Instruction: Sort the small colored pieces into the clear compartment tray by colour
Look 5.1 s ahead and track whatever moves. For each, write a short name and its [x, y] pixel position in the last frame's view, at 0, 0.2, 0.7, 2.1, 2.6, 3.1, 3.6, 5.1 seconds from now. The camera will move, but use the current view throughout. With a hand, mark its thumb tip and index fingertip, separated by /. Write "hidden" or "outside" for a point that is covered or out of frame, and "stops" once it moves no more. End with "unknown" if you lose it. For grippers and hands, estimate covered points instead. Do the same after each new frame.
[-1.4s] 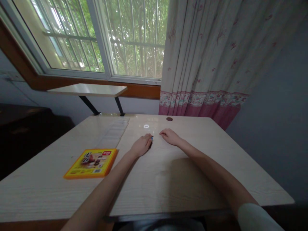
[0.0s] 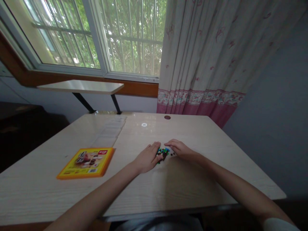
pile of small colored pieces: [163, 153] [165, 153] [167, 156] [161, 161] stops
orange hinged plastic case: [87, 162] [87, 162] [87, 162] [87, 162] [88, 163] [89, 164] [141, 138] [134, 135]
left hand: [162, 156]/[161, 145] [166, 156]/[166, 145] [169, 160]/[169, 149] [152, 144]/[152, 140] unknown
right hand: [170, 146]/[164, 146] [174, 150]/[170, 148] [173, 155]/[169, 154] [176, 150]/[173, 150] [175, 150]/[172, 151] [175, 150]/[172, 151] [164, 139]/[160, 133] [145, 129]/[147, 131]

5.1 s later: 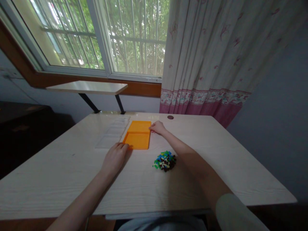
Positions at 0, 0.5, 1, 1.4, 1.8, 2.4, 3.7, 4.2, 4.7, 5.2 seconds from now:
clear hinged plastic box: [107, 142] [107, 142] [103, 138] [154, 133] [154, 135] [154, 136] [158, 135] [161, 139] [158, 138] [157, 137]
left hand: [127, 150]/[129, 150] [114, 140]/[100, 135] [107, 134]/[96, 129] [153, 130]/[147, 123] [153, 136]/[150, 128] [158, 142]/[152, 126] [154, 139]/[149, 129] [149, 150]/[150, 136] [148, 147]/[151, 142] [125, 125]/[119, 124]
right hand: [149, 129]/[151, 131] [157, 130]/[157, 132] [166, 134]/[165, 135] [158, 145]/[159, 126] [162, 139]/[158, 133] [159, 145]/[155, 143] [166, 135]/[167, 124] [168, 148]/[167, 128] [163, 150]/[165, 129] [165, 144]/[167, 126]

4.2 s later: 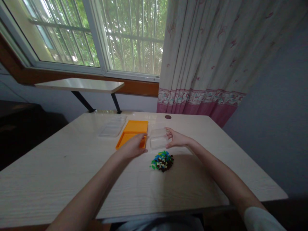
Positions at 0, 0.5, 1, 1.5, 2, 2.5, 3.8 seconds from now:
clear hinged plastic box: [110, 132] [110, 132] [110, 132] [103, 127] [151, 134] [152, 138] [160, 139]
left hand: [147, 150]/[147, 136] [145, 147]/[148, 142] [121, 125]/[115, 124] [110, 126]/[95, 124] [149, 133]/[139, 125] [147, 135]/[143, 126] [162, 147]/[158, 130]
right hand: [166, 148]/[164, 127] [160, 150]/[163, 128] [162, 144]/[165, 126] [165, 135]/[167, 124] [154, 150]/[158, 121] [154, 145]/[154, 130] [168, 149]/[162, 132]

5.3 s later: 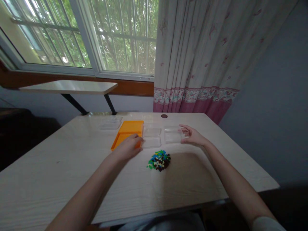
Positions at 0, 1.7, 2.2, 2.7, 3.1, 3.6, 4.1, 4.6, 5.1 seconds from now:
clear hinged plastic box: [174, 134] [168, 136] [166, 136] stops
clear hinged plastic box: [109, 126] hidden [132, 118] [160, 138] [161, 141] [158, 140] [161, 138] [163, 139] [188, 135]
right hand: [181, 142]/[179, 126] [179, 150]/[179, 126] [172, 137]/[176, 119] [162, 148]/[161, 136] [162, 151]/[159, 138] [169, 144]/[162, 135] [176, 133]/[172, 125] [175, 147]/[172, 127] [197, 140]/[192, 127]

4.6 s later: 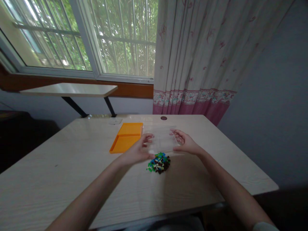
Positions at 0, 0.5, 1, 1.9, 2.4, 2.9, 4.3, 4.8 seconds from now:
clear hinged plastic box: [162, 141] [187, 137] [183, 138] [179, 138] stops
small clear hinged plastic box: [116, 122] [116, 122] [116, 122] [116, 122] [115, 121] hidden [164, 146] [160, 150]
left hand: [153, 155]/[152, 137] [140, 150]/[142, 148] [140, 151]/[140, 150] [137, 150]/[138, 148] [113, 125]/[114, 119] unknown
right hand: [174, 150]/[171, 130] [196, 142]/[192, 129] [193, 146]/[190, 130] [189, 147]/[186, 130] [189, 144]/[188, 130] [193, 135]/[193, 125] [169, 150]/[164, 142] [169, 141]/[166, 138]

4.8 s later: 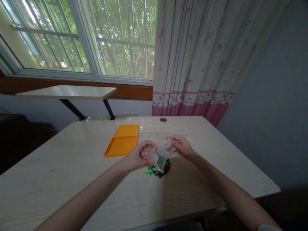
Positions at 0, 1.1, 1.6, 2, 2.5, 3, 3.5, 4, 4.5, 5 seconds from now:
small clear hinged plastic box: [161, 153] [200, 135] [194, 140] [190, 138] stops
left hand: [152, 164]/[153, 146] [135, 154]/[136, 149] [135, 153]/[137, 152] [132, 151]/[133, 152] [132, 151]/[135, 149] [143, 167]/[145, 167] [149, 173]/[146, 175] [151, 173]/[149, 174] [151, 175]/[150, 174] [155, 169]/[156, 169]
right hand: [170, 144]/[166, 140] [207, 141]/[208, 126] [201, 147]/[198, 133] [198, 146]/[195, 132] [197, 146]/[195, 132] [182, 152]/[180, 150] [172, 174]/[168, 171] [169, 172]/[167, 169] [166, 173]/[163, 171] [163, 168]/[163, 166]

